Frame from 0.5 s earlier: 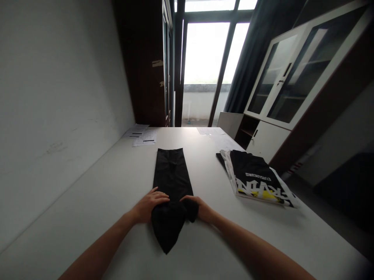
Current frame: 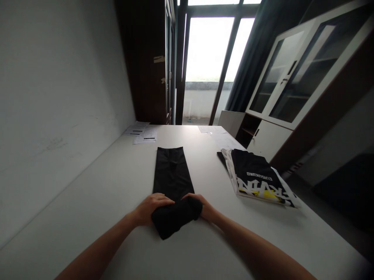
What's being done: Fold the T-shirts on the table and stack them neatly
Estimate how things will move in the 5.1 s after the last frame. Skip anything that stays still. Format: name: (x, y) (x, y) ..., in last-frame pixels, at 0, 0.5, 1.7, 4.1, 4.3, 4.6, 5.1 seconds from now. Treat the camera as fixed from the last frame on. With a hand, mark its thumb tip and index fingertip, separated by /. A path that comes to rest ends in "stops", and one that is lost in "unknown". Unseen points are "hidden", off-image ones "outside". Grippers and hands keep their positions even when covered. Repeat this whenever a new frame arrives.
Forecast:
left hand: (164, 219)/(176, 206) (166, 210)/(173, 206) (165, 208)/(171, 205) (162, 206)/(167, 207) (162, 206)/(168, 205) (159, 203)/(164, 203) (160, 203)/(164, 203)
right hand: (188, 205)/(182, 203) (188, 211)/(180, 208) (185, 216)/(180, 209) unknown

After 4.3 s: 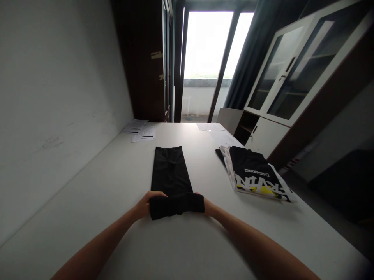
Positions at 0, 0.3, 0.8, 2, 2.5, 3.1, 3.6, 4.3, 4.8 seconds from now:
plain black T-shirt: (173, 184) (173, 183) (173, 183) (173, 186) (174, 190) (175, 189) (174, 196) (172, 206) (173, 226)
left hand: (161, 203)/(167, 203) (159, 200)/(163, 200) (159, 201)/(163, 200) (163, 205)/(170, 190) (166, 208)/(170, 206) (164, 211)/(173, 206) (163, 215)/(174, 215) (154, 204)/(167, 197) (171, 214)/(179, 198)
right hand: (189, 209)/(185, 200) (188, 210)/(188, 207) (186, 210)/(186, 208) (187, 202)/(184, 200) (184, 211)/(178, 203) (185, 208)/(181, 204) (186, 220)/(178, 216) (182, 245)/(172, 235) outside/(171, 274)

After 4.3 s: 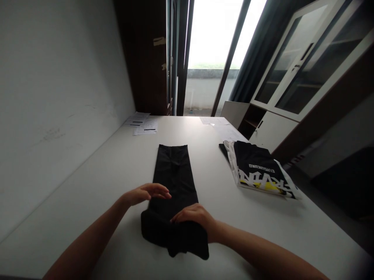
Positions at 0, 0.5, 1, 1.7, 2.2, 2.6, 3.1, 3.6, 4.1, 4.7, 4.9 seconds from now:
plain black T-shirt: (175, 201) (175, 219) (175, 193) (174, 187) (175, 186) (174, 185) (173, 178) (173, 178) (174, 176) (175, 179) (174, 182)
left hand: (157, 198)/(169, 191) (173, 207)/(181, 192) (163, 184)/(168, 177) (161, 166)/(162, 161) (164, 166)/(164, 160) (160, 157)/(162, 156) (159, 154)/(160, 153) (159, 153)/(158, 154) (173, 165)/(171, 159) (182, 197)/(187, 184) (182, 202)/(187, 187)
right hand: (185, 239)/(175, 229) outside/(173, 268) (184, 180)/(181, 179) (183, 163)/(181, 159) (183, 160)/(183, 159) (183, 157)/(182, 155) (184, 154)/(183, 152) (186, 155)/(184, 153) (187, 155)/(186, 151) (188, 153)/(188, 151) (185, 155)/(183, 155)

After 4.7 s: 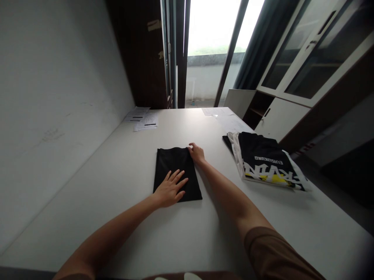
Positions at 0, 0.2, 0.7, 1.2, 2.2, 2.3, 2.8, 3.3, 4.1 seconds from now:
plain black T-shirt: (176, 175) (176, 179) (174, 178) (172, 177) (172, 186) (176, 186) (175, 186) (179, 186) (183, 188)
left hand: (184, 192)/(189, 180) (185, 198)/(189, 183) (180, 187)/(177, 172) (172, 171)/(170, 162) (168, 170)/(165, 160) (170, 171)/(166, 161) (169, 171)/(166, 161) (178, 180)/(179, 170) (196, 215)/(203, 197)
right hand: (190, 148)/(190, 145) (186, 150)/(184, 150) (178, 163)/(174, 157) (177, 164)/(179, 155) (178, 167)/(174, 160) (177, 167)/(175, 159) (183, 165)/(184, 156) (184, 166)/(183, 158) (194, 161)/(194, 154)

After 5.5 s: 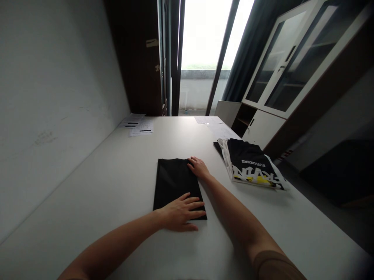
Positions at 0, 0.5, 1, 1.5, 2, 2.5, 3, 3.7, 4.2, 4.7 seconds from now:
left hand: (200, 231)/(207, 214) (193, 207)/(195, 193) (191, 207)/(195, 193) unknown

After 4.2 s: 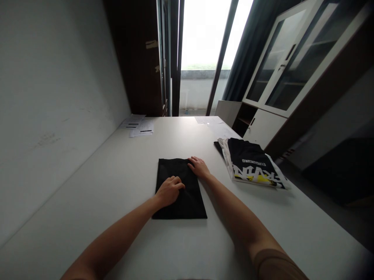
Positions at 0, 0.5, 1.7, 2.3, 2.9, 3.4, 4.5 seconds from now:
left hand: (178, 189)/(185, 189) (186, 194)/(185, 193) (185, 193)/(183, 194) (183, 190)/(184, 188) (182, 189)/(185, 185) (183, 190)/(186, 181) (183, 190)/(186, 181)

